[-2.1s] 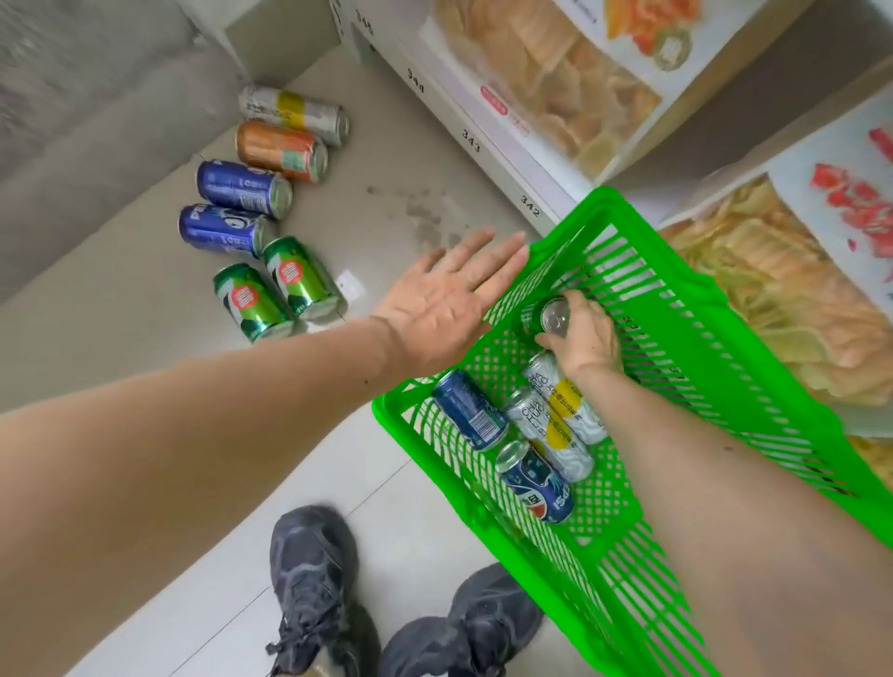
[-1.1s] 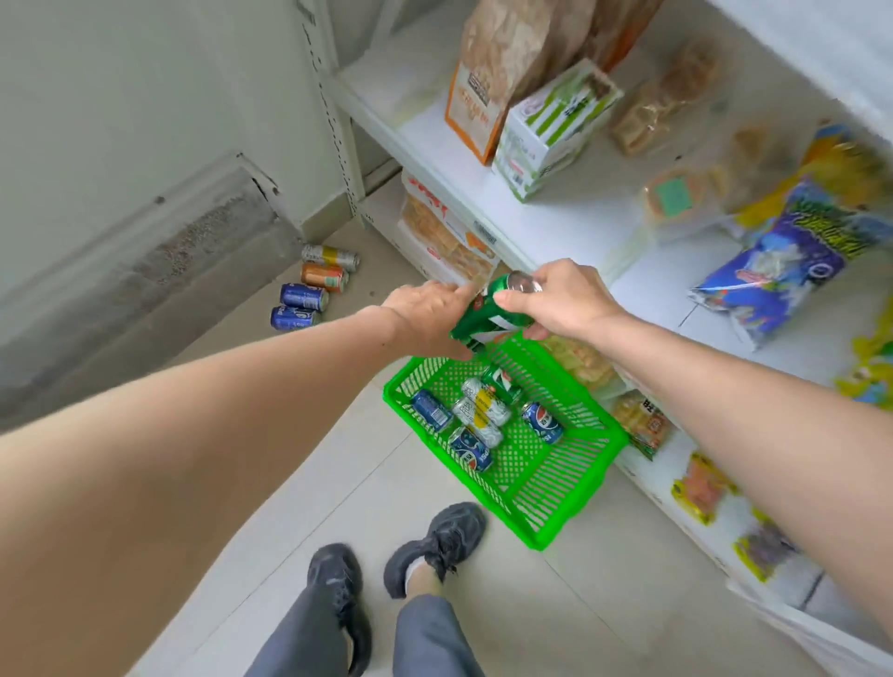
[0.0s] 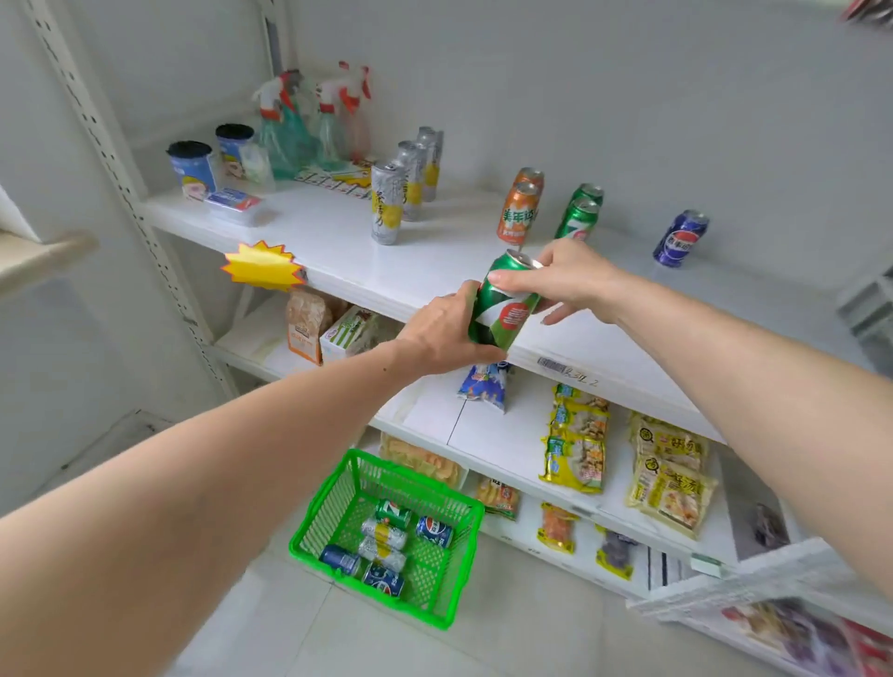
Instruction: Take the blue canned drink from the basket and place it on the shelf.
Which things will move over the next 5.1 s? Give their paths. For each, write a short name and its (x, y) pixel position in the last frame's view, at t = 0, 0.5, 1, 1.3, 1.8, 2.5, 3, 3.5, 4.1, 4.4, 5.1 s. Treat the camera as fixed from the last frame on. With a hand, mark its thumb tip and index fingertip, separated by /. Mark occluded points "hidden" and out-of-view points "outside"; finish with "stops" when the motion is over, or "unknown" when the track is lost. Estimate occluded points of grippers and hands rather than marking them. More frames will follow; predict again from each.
green 7UP can: (504, 302) (625, 298) (599, 275) (571, 264) (556, 265) stops
left hand: (505, 355)/(481, 303) (641, 339)/(616, 294) (573, 305)/(556, 273) (545, 306)/(529, 277) (538, 307)/(520, 283) (525, 288)/(515, 268) (408, 333)/(401, 320) (327, 421)/(326, 407) (314, 495)/(311, 479) (317, 508)/(321, 480) (319, 505)/(324, 484)
right hand: (487, 277)/(521, 286) (640, 273)/(655, 279) (598, 248)/(622, 251) (570, 241)/(586, 242) (553, 244)/(578, 241) (564, 234)/(581, 217) (464, 295)/(468, 281) (379, 384)/(383, 374) (347, 497)/(356, 487) (336, 547)/(348, 528) (334, 556)/(346, 544)

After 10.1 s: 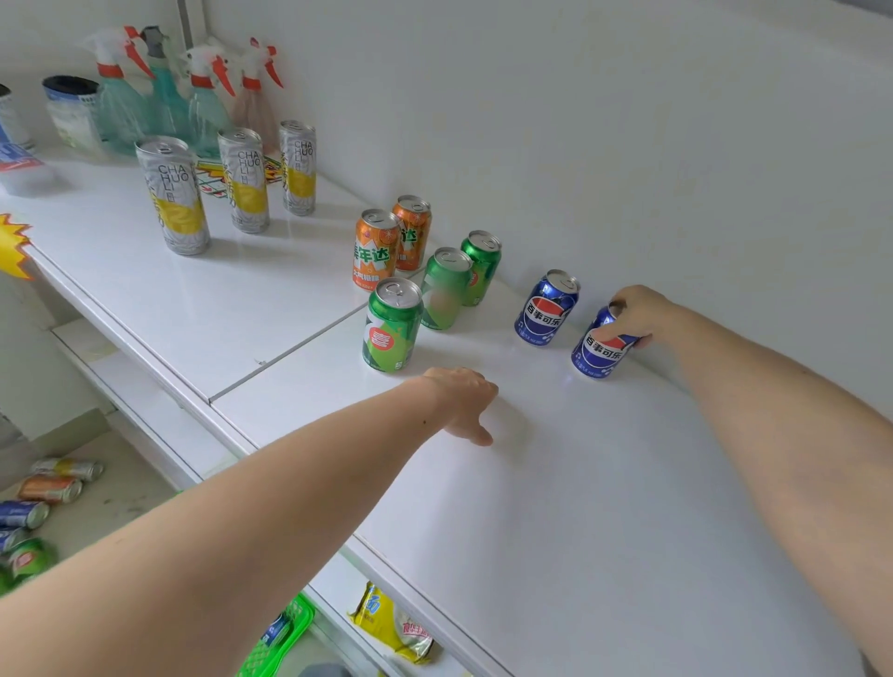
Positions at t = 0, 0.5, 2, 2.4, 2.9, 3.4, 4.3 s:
tall silver and yellow can: (186, 636) (186, 636) (186, 636) (186, 636) (186, 636) (188, 635) (109, 540)
left hand: (491, 435)/(483, 397) (489, 440)/(482, 401) (5, 524)/(33, 498) (47, 573)/(57, 558) (136, 624)/(139, 606) (163, 638)/(166, 615) (105, 509)/(70, 516)
right hand: (593, 341)/(610, 320) (594, 346)/(617, 315) (82, 453)/(103, 433) (121, 544)/(138, 530) (181, 634)/(202, 629) (193, 650)/(202, 659) (88, 586)/(126, 564)

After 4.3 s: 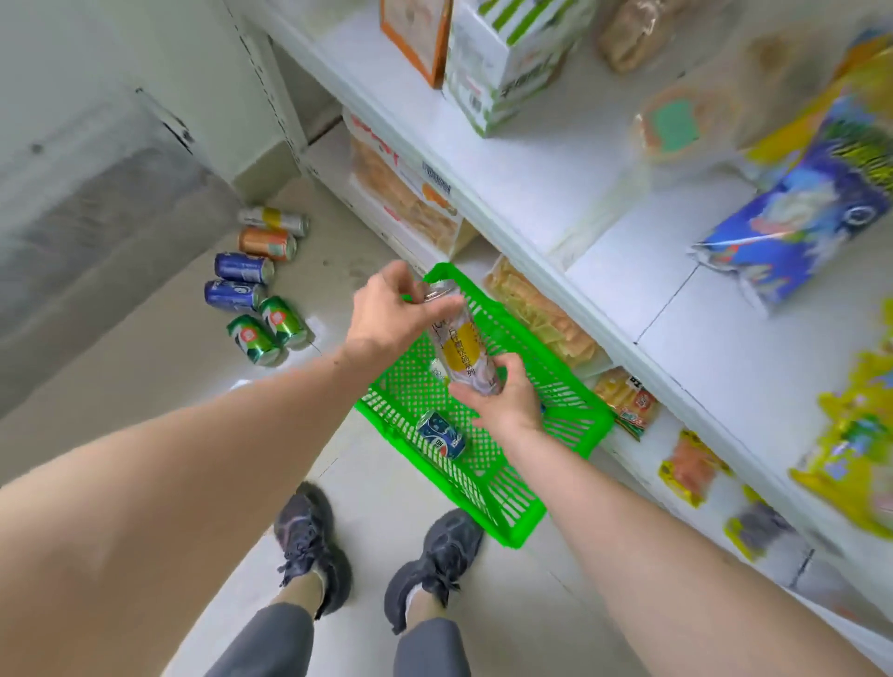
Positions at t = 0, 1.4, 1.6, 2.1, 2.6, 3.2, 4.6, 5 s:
tall silver and yellow can: (462, 339) hidden hidden hidden outside hidden outside outside

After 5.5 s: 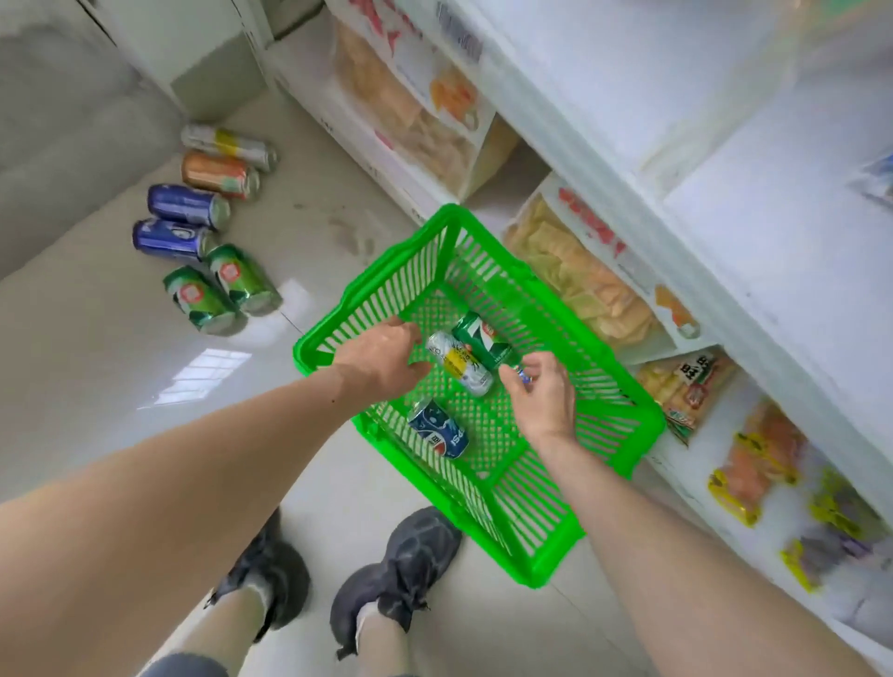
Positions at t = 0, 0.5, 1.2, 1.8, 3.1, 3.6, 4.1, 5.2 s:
tall silver and yellow can: (459, 363) (460, 364) (454, 348) (518, 292) hidden hidden hidden hidden
left hand: (431, 360)/(419, 333) (442, 361)/(430, 331) (433, 340)/(411, 316) (540, 154)/(461, 128) unknown
right hand: (498, 369)/(519, 365) (477, 373)/(487, 389) (471, 371)/(480, 381) (490, 420)/(535, 375) unknown

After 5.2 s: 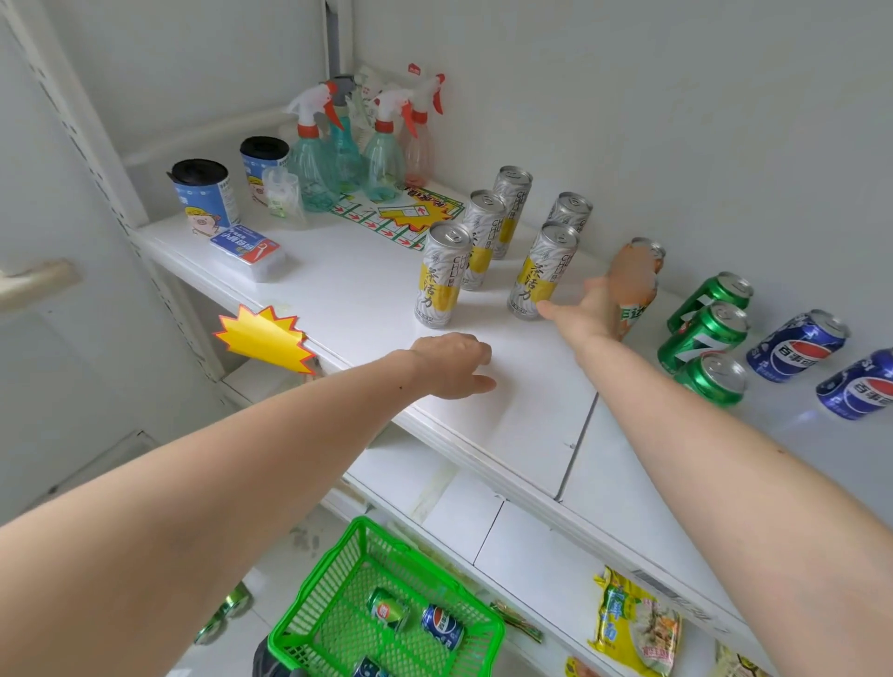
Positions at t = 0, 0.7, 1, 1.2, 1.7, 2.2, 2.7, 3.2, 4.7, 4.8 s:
green 7UP can: (388, 609) (388, 609) (388, 609) (388, 609) (388, 609) (388, 609) (389, 603) (377, 594) (452, 536) (506, 527)
left hand: (494, 378)/(485, 355) (404, 418)/(402, 394) (323, 503)/(325, 479) (313, 547)/(316, 524) (331, 616)/(324, 604) (359, 622)/(350, 613) (375, 601)/(370, 597) (359, 588)/(350, 586) (461, 521)/(447, 465) (530, 524)/(513, 456)
right hand: (536, 300)/(584, 285) (475, 396)/(499, 386) (395, 492)/(417, 477) (381, 541)/(400, 526) (392, 607)/(405, 589) (392, 628)/(406, 605) (390, 626)/(400, 603) (377, 619)/(385, 595) (416, 630)/(480, 520) (480, 602)/(526, 513)

